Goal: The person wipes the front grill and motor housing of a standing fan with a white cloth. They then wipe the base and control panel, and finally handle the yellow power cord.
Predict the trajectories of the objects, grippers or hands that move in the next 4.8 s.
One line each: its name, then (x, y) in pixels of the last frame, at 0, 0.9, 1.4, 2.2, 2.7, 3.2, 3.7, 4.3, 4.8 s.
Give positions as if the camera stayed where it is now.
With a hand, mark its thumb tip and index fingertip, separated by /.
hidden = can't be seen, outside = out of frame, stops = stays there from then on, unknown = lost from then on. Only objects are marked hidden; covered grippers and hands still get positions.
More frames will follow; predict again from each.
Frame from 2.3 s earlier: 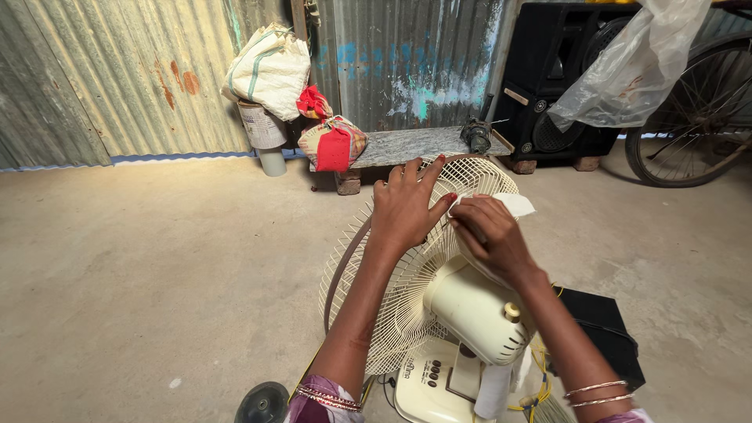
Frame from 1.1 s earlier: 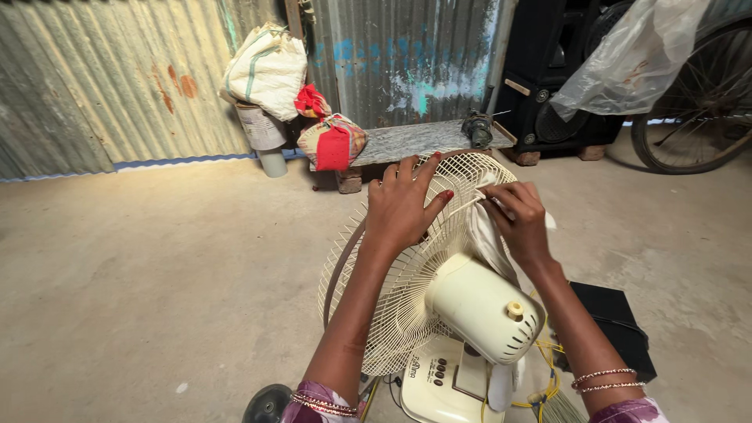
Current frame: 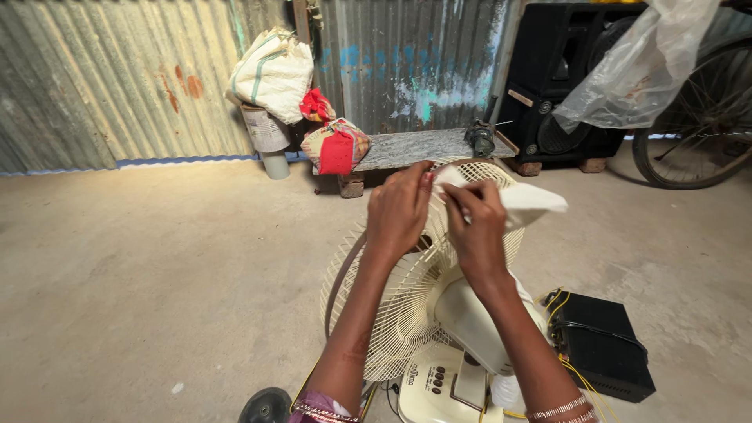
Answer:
white cloth: (517, 201) (514, 251) (464, 218) (502, 253) (498, 262) (502, 236) (497, 263) (492, 267) (492, 274)
left hand: (429, 173)/(427, 165) (429, 173)/(424, 156) (410, 162)/(405, 147) (412, 162)/(406, 147) (416, 163)/(407, 150) (410, 165)/(406, 147) (412, 167)/(405, 146) (405, 165)/(402, 144) (402, 161)/(401, 141)
right hand: (443, 198)/(443, 184) (447, 201)/(451, 192) (455, 222)/(457, 214) (437, 202)/(435, 190) (444, 222)/(443, 206) (431, 193)/(434, 181) (433, 225)/(430, 212) (432, 221)/(430, 208) (444, 256)/(445, 244)

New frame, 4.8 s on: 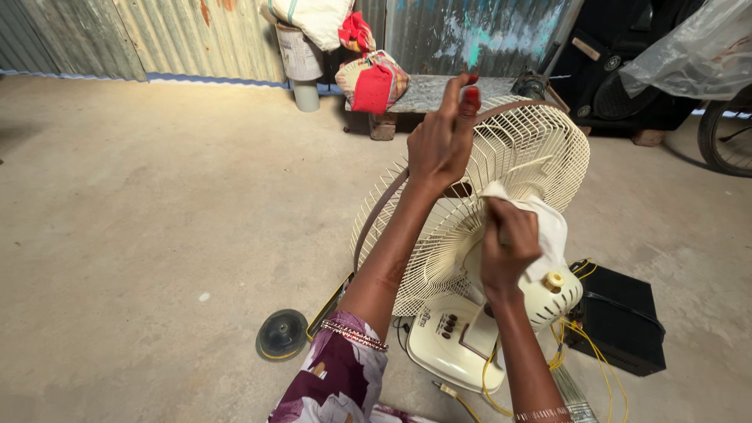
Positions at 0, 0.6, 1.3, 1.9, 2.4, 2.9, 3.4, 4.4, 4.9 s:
white cloth: (543, 229) (551, 222) (546, 209) (545, 235) (548, 202) (534, 238) (536, 213) (537, 233) (541, 236)
left hand: (473, 93)/(467, 75) (452, 83)/(463, 65) (456, 85)/(461, 69) (466, 124)/(472, 92) (431, 120)/(433, 80) (442, 124)/(440, 89) (443, 125)/(441, 87) (441, 127)/(437, 89) (434, 132)/(442, 90)
right hand: (493, 206)/(497, 193) (482, 161)/(486, 149) (468, 140)/(479, 136) (489, 187)/(497, 177) (471, 145)/(477, 135) (478, 184)/(482, 175) (459, 149)/(464, 139) (475, 175)/(482, 169) (465, 178)/(470, 172)

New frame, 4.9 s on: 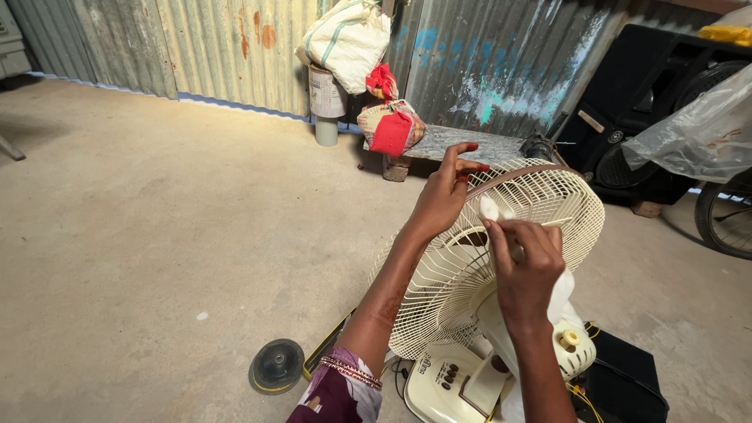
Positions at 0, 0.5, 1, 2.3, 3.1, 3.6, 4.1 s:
white cloth: (559, 288) (551, 275) (558, 279) (560, 294) (553, 295) (547, 282) (560, 288)
right hand: (490, 226)/(496, 221) (477, 207)/(486, 202) (480, 213)/(488, 206) (497, 250)/(504, 244) (488, 245)/(495, 232) (473, 208)/(472, 201) (476, 220)/(480, 218)

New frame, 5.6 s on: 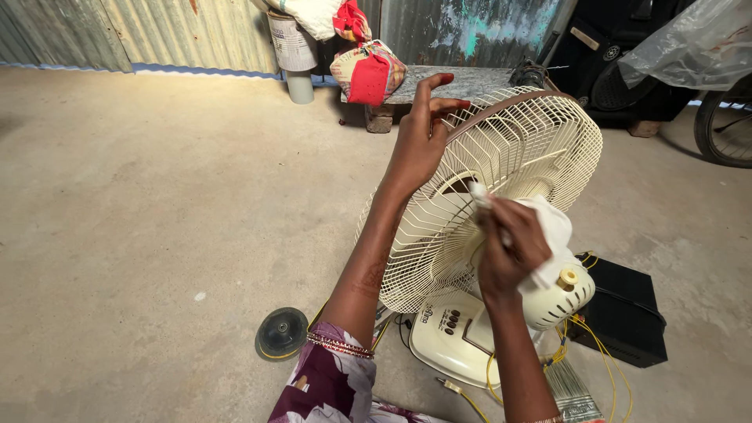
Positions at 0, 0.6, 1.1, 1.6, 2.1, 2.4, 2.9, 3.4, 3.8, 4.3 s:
white cloth: (545, 235) (538, 233) (539, 237) (521, 223) (530, 230) (519, 232) (529, 230) (525, 240) (510, 235) (526, 239)
left hand: (438, 125)/(447, 76) (440, 122)/(447, 74) (438, 126)/(446, 79) (390, 94)/(434, 69) (399, 96)/(439, 73) (400, 99)/(440, 71) (399, 97)/(439, 70) (400, 100)/(440, 72) (394, 96)/(442, 70) (405, 99)/(444, 72)
right hand: (480, 208)/(486, 196) (454, 182)/(461, 176) (469, 201)/(476, 195) (427, 168)/(427, 160) (458, 196)/(457, 182) (434, 188)/(432, 171) (462, 217)/(463, 205) (457, 225)/(461, 216) (421, 191)/(421, 176) (440, 203)/(446, 193)

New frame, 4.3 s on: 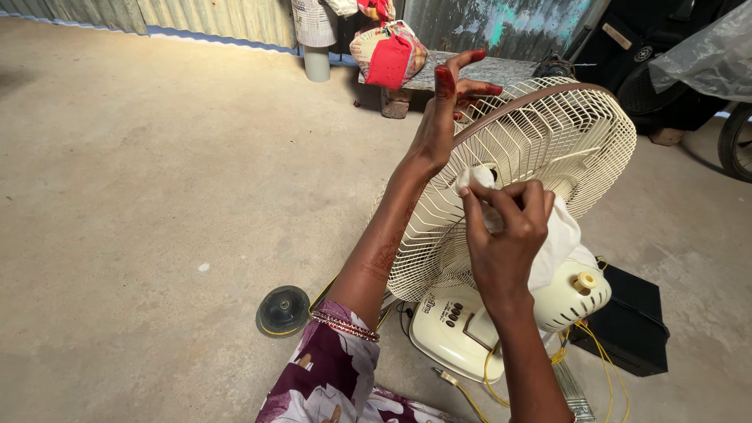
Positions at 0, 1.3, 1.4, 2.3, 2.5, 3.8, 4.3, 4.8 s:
white cloth: (552, 237) (539, 239) (535, 238) (525, 240) (532, 243) (549, 242) (565, 235) (547, 239)
left hand: (440, 79)/(480, 55) (442, 82)/(478, 54) (442, 79)/(480, 57) (429, 76)/(477, 51) (425, 72)/(482, 61) (456, 84)/(491, 66) (458, 82)/(492, 72) (457, 83)/(494, 77)
right hand: (465, 192)/(472, 182) (467, 223)/(471, 215) (455, 211)/(461, 201) (438, 186)/(444, 174) (443, 194)/(450, 185) (471, 214)/(477, 207) (506, 197)/(510, 191) (481, 210)/(488, 206)

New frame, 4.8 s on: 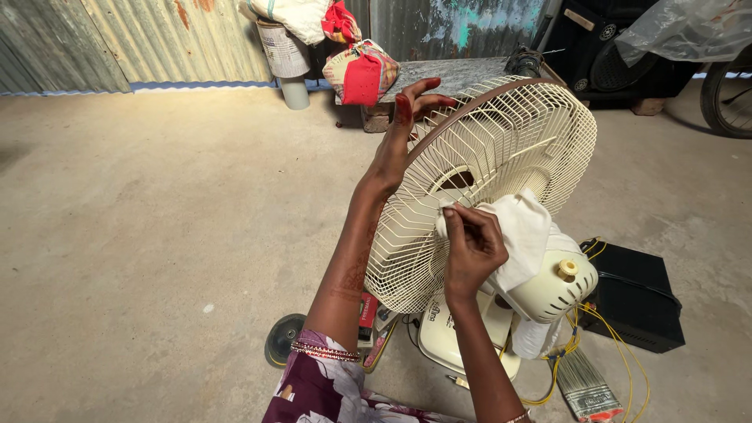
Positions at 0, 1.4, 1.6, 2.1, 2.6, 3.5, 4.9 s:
white cloth: (518, 233) (530, 229) (526, 231) (549, 224) (539, 224) (505, 236) (468, 259)
left hand: (396, 99)/(439, 85) (404, 103)/(436, 80) (410, 100)/(439, 80) (412, 100)/(438, 81) (417, 100)/(441, 81) (466, 142)/(452, 106) (464, 147)/(453, 110)
right hand: (451, 214)/(457, 209) (476, 189)/(480, 188) (461, 208)/(468, 200) (496, 190)/(507, 175) (473, 197)/(483, 180) (440, 237)/(436, 228) (395, 265)/(389, 258)

